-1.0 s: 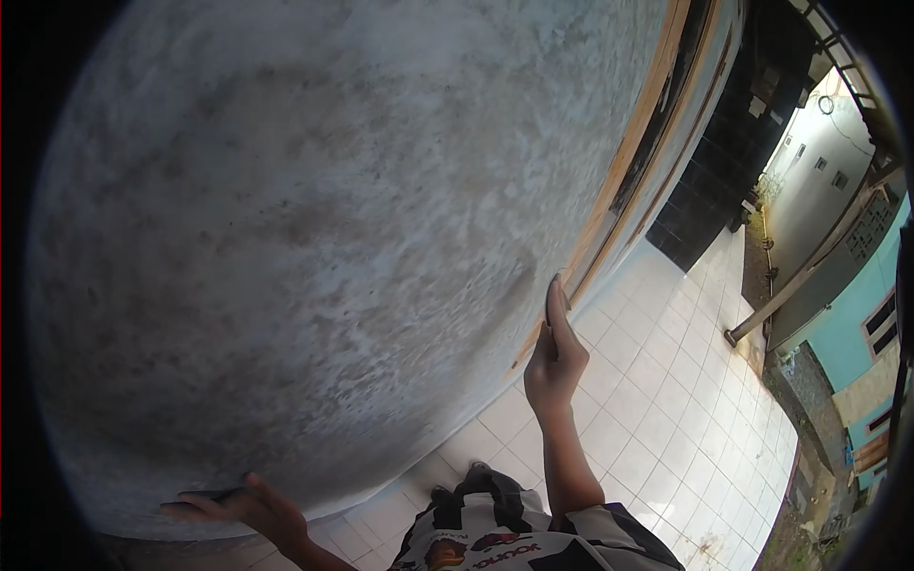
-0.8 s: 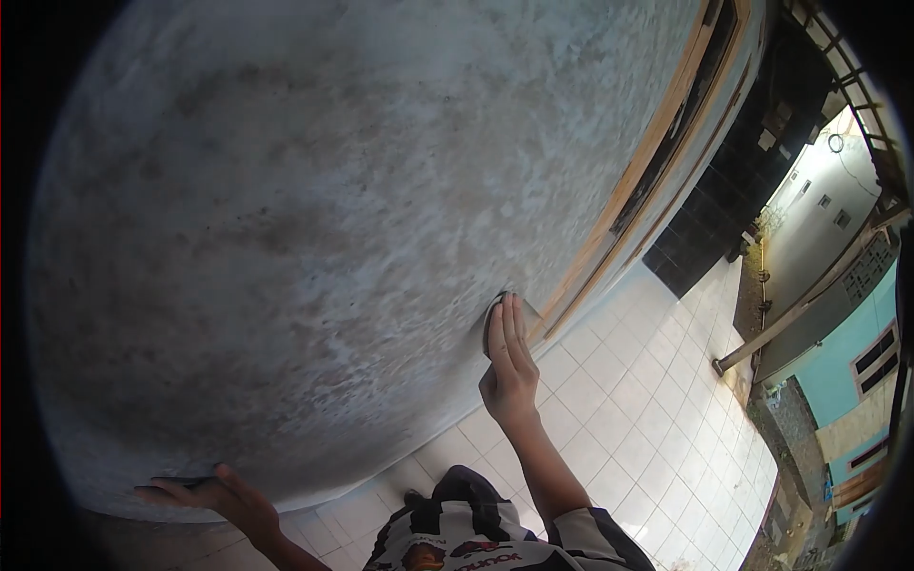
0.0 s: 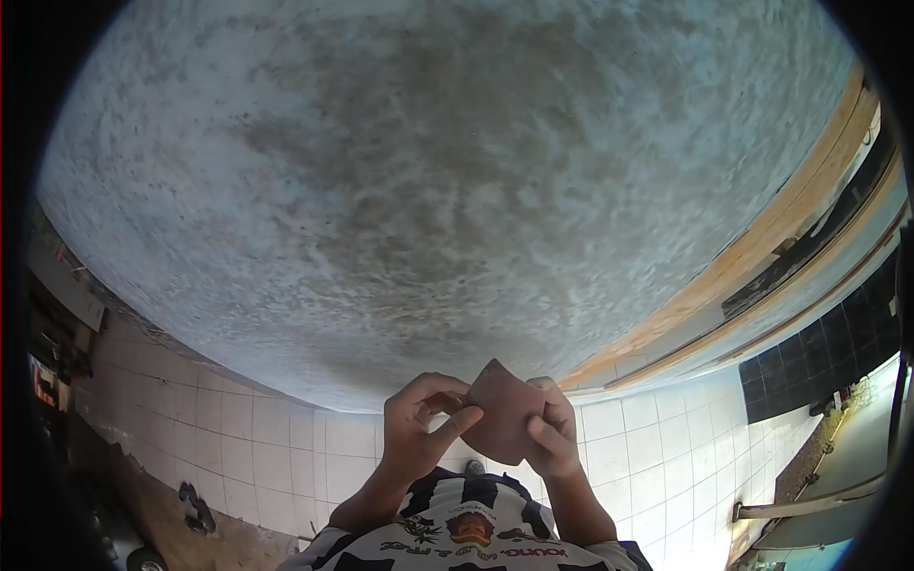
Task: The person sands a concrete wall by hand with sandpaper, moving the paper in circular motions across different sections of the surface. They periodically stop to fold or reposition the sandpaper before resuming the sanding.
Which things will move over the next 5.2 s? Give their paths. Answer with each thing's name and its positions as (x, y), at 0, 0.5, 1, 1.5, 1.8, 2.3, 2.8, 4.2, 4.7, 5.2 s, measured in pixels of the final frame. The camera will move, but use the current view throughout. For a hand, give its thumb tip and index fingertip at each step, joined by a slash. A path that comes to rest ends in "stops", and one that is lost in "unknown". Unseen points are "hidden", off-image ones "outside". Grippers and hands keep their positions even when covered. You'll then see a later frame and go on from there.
reddish-brown sandpaper sheet: (501, 413) (506, 405) (452, 404) (546, 422) (513, 353) (517, 344) (511, 332) (507, 328) (510, 328) (500, 333)
left hand: (477, 414)/(467, 388) (468, 390)/(460, 378) (422, 403)/(407, 381) (280, 376)/(278, 356) (199, 308)/(167, 287) (212, 291)/(176, 270) (207, 272)/(169, 249) (202, 289)/(161, 267) stops
right hand: (537, 417)/(516, 389) (580, 491)/(496, 383) (448, 423)/(458, 389) (530, 385)/(558, 362) (522, 350)/(533, 314) (515, 355)/(533, 310) (502, 348)/(528, 306) (502, 345)/(522, 306) (504, 346)/(533, 306) (501, 345)/(534, 308)

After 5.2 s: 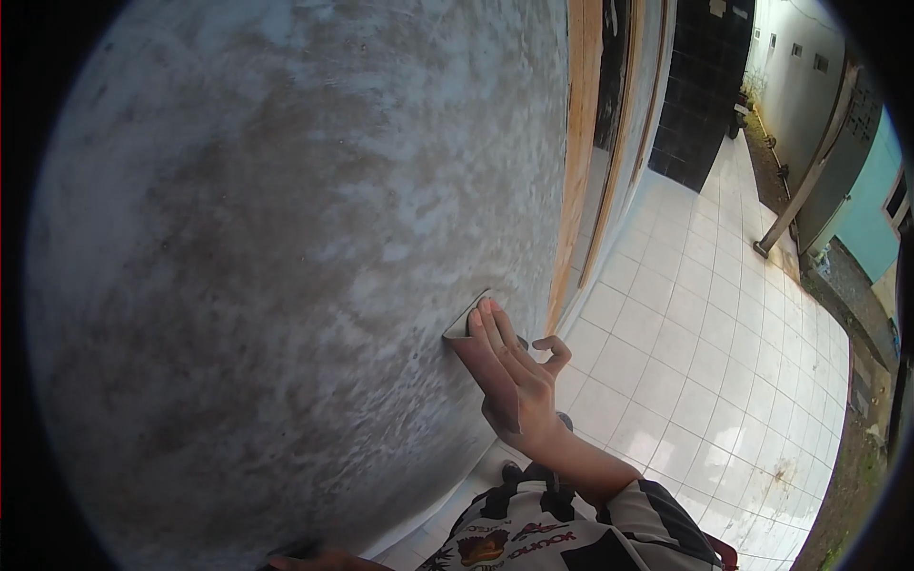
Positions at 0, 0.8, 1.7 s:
reddish-brown sandpaper sheet: (478, 353) (475, 359) (496, 348)
right hand: (488, 359)/(481, 311) (489, 363)/(477, 317) (491, 340)/(486, 307)

